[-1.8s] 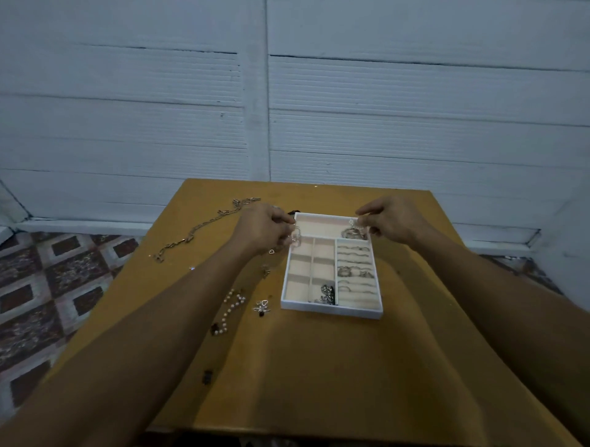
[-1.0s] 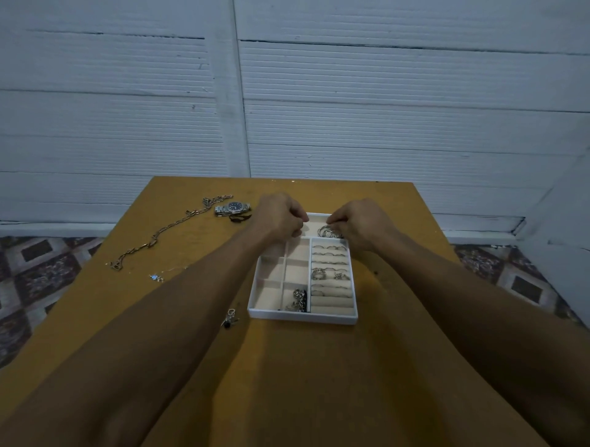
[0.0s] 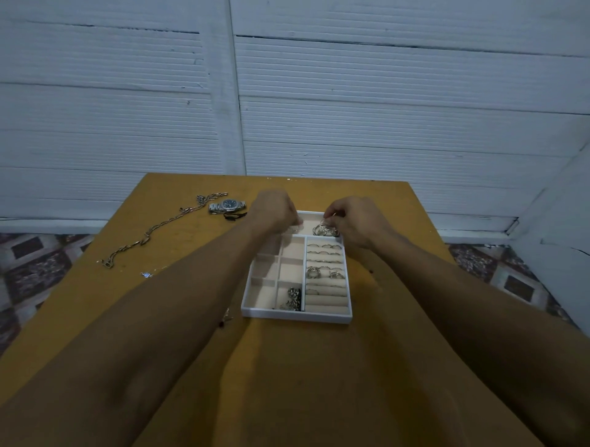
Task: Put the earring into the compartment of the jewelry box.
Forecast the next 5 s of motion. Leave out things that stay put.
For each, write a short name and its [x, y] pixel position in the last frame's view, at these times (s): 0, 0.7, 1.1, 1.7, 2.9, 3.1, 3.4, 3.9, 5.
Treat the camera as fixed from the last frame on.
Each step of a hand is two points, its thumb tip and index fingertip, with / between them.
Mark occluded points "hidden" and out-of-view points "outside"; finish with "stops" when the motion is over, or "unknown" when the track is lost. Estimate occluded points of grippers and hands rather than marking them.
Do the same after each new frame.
thin gold hoop earring: hidden [272, 223] [282, 224] [316, 226] [326, 230] [326, 230] hidden hidden hidden
short metal chain bracelet: hidden hidden hidden hidden hidden hidden [239, 243] hidden [224, 245]
left hand: [303, 221]/[294, 219] [268, 213]/[269, 220] [281, 211]/[281, 213] [313, 221]/[312, 222] [315, 218]/[317, 222] [288, 214]/[289, 217] [191, 228]/[192, 229] [177, 256]/[181, 254] [195, 240]/[202, 237]
right hand: [327, 218]/[324, 219] [330, 220]/[324, 223] [337, 227]/[329, 235] [356, 214]/[349, 212] [371, 231]/[364, 227] [356, 230]/[347, 226] [302, 232]/[293, 230] [237, 240]/[237, 235] [220, 207]/[221, 208]

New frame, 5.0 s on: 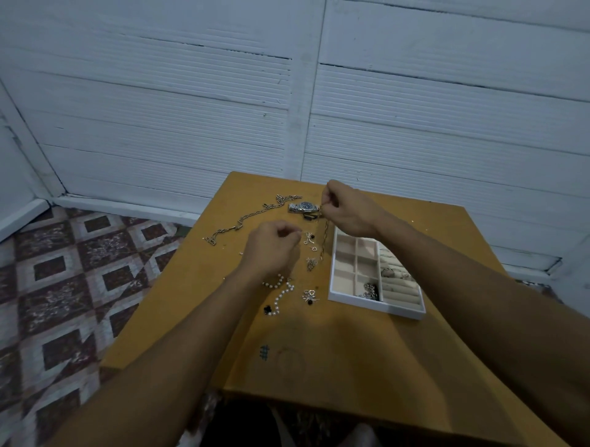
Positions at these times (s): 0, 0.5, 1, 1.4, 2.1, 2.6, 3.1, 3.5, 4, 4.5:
short metal chain bracelet: [324, 236] [320, 247] [367, 281] [370, 286] [364, 307] [365, 303] [373, 296] [379, 290] [376, 293] [373, 295]
left hand: [299, 229]/[301, 228] [297, 227]/[324, 231] [359, 305]/[366, 287] [349, 297]/[356, 283] [348, 283]/[374, 294] [352, 273]/[368, 285] [370, 249]/[367, 273] [381, 258]/[378, 274] [339, 271]/[345, 275] [247, 291]/[250, 286]
right hand: [324, 205]/[324, 206] [326, 229]/[321, 234] [369, 281]/[364, 270] [389, 275]/[385, 282] [369, 288]/[357, 290] [386, 282]/[379, 283] [404, 280]/[399, 281] [400, 284]/[397, 286] [366, 291]/[362, 283] [293, 303]/[279, 294]

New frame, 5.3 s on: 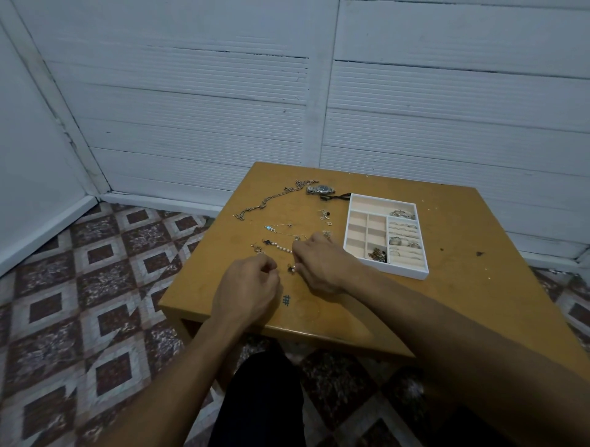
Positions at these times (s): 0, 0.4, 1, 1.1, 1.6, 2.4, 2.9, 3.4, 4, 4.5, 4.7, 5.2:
pearl bracelet with black charm: [292, 267] [302, 252] [330, 254] [341, 259] [370, 278] [362, 273] [370, 284] [352, 247] [353, 246] [357, 252] stops
left hand: [275, 265]/[277, 262] [278, 262]/[280, 254] [302, 228]/[319, 229] [316, 232]/[338, 236] [370, 277]/[384, 267] [366, 266]/[378, 265] [372, 277]/[386, 273] [359, 241]/[363, 242] [362, 231]/[362, 235] [346, 224]/[348, 227] [324, 228]/[328, 228] [267, 239]/[268, 233]
right hand: [294, 260]/[297, 260] [300, 231]/[305, 233] [331, 240]/[329, 241] [339, 249]/[335, 247] [366, 252]/[364, 244] [378, 278]/[370, 276] [383, 263]/[375, 263] [395, 256]/[390, 259] [386, 246]/[384, 251] [377, 245]/[374, 246] [364, 240]/[357, 237] [306, 241]/[302, 237]

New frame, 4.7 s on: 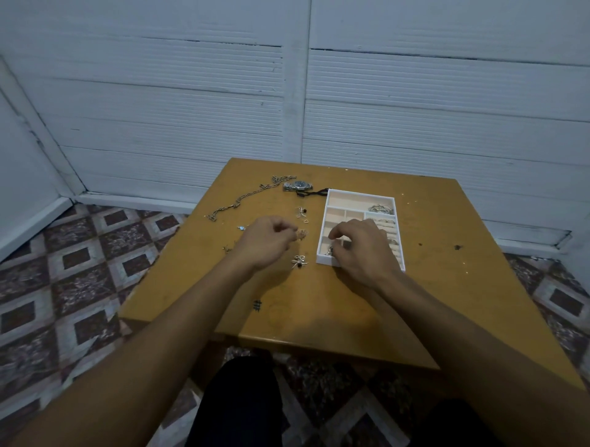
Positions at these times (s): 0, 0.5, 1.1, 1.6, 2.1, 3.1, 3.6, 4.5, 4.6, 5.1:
pearl bracelet with black charm: [250, 251] [250, 251] [241, 250] [269, 254] [301, 251] [323, 256] [322, 261] [332, 277] [330, 279] [321, 259]
left hand: [293, 228]/[298, 227] [233, 242]/[235, 235] [227, 247]/[229, 236] [266, 251]/[265, 223] [296, 235]/[310, 234] [321, 257]/[332, 252] [314, 253]/[324, 248] [325, 258]/[344, 257] [323, 259]/[344, 257] [324, 241]/[336, 245]
right hand: [336, 239]/[330, 236] [276, 242]/[272, 238] [255, 254]/[262, 255] [268, 228]/[270, 234] [306, 229]/[307, 235] [342, 243]/[336, 233] [344, 274]/[336, 263] [335, 261]/[325, 264] [338, 260]/[325, 264] [354, 231]/[345, 228]

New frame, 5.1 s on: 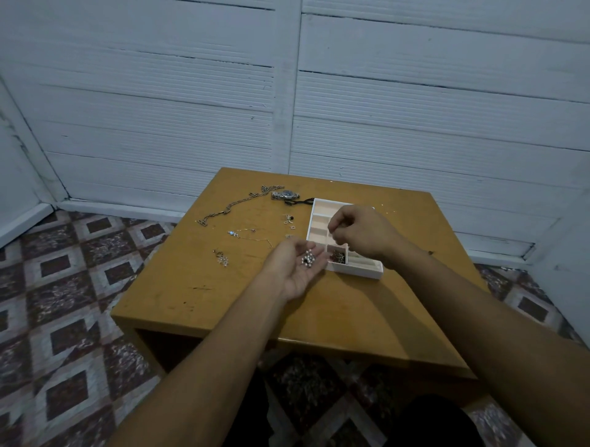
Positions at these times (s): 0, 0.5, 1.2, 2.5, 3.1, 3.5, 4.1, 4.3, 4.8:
pearl bracelet with black charm: [308, 259] [310, 244] [318, 254] stops
silver earring with black stone: [284, 263] [284, 263] [284, 263] [291, 250] [324, 219] [322, 223] [319, 232] [311, 233] [321, 240]
left hand: [311, 243]/[321, 247] [314, 223]/[316, 236] [275, 200]/[282, 209] [271, 243]/[276, 244] [302, 210]/[312, 215] [303, 211]/[320, 222] [307, 209]/[319, 225] [305, 207]/[310, 225] [305, 198]/[311, 217]
right hand: [337, 234]/[330, 231] [349, 241]/[343, 235] [329, 242]/[322, 240] [291, 241]/[292, 243] [330, 209]/[327, 210] [324, 213]/[324, 213] [322, 223]/[319, 220] [327, 220]/[324, 219] [333, 221]/[328, 223]

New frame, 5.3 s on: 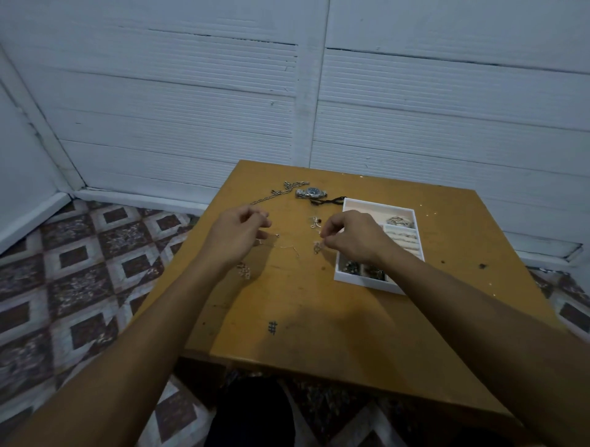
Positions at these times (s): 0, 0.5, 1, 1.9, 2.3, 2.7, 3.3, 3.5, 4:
thin chain with blue charm: [255, 239] [255, 239] [259, 240] [280, 244] [296, 246] [297, 242] [324, 268] [330, 273] [321, 302]
left hand: [262, 211]/[271, 215] [238, 227]/[247, 227] [245, 231]/[253, 231] [263, 235]/[272, 234] [266, 234]/[276, 232] [263, 234]/[280, 235] [313, 255]/[347, 253] [324, 267]/[355, 266] [319, 269]/[344, 265]
right hand: [327, 239]/[322, 238] [289, 245]/[291, 240] [284, 247]/[293, 243] [302, 220]/[301, 223] [304, 219]/[301, 219] [309, 194]/[302, 195] [328, 221]/[317, 221] [331, 208]/[318, 210] [332, 213]/[322, 216]

